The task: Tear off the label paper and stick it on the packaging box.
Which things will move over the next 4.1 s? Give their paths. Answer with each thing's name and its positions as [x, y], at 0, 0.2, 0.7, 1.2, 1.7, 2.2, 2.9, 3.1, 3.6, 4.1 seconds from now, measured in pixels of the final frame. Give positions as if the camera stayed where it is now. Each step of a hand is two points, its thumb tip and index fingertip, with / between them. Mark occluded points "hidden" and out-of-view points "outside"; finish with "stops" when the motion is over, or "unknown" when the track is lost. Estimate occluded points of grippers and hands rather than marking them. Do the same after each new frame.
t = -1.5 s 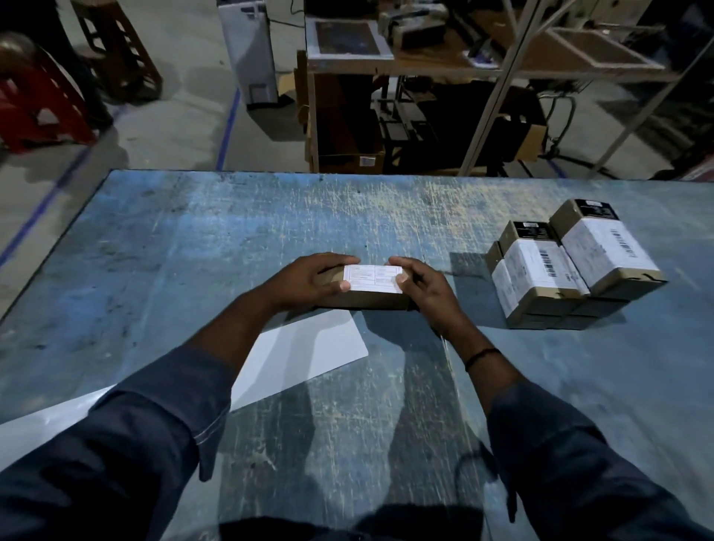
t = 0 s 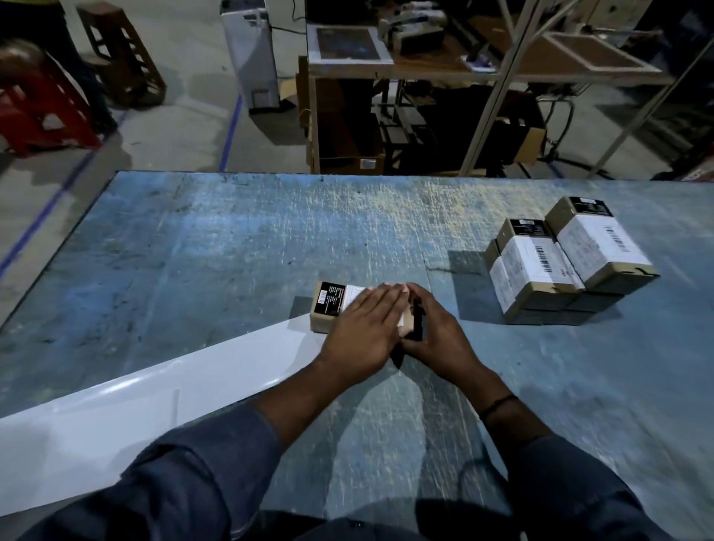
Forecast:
small brown cardboard box with white barcode label: [366, 311] [368, 313] [367, 313] [368, 316] [368, 314] [358, 319] [516, 259] [556, 239] [557, 241] [558, 246]
left hand: [402, 326]/[401, 292] [379, 326]/[365, 284] [356, 341]/[338, 286] [348, 302]/[341, 288] [339, 279]/[335, 292] [344, 349]/[338, 290] [497, 253]/[476, 220] [530, 239]/[513, 210] [533, 241]/[523, 226] [540, 243]/[535, 249]
right hand: [393, 340]/[409, 284] [387, 343]/[406, 286] [389, 331]/[393, 293] [403, 301]/[397, 299] [403, 285]/[403, 312] [376, 328]/[384, 296] [518, 287]/[550, 272] [554, 266]/[585, 255] [546, 272]/[584, 254] [622, 248]/[600, 255]

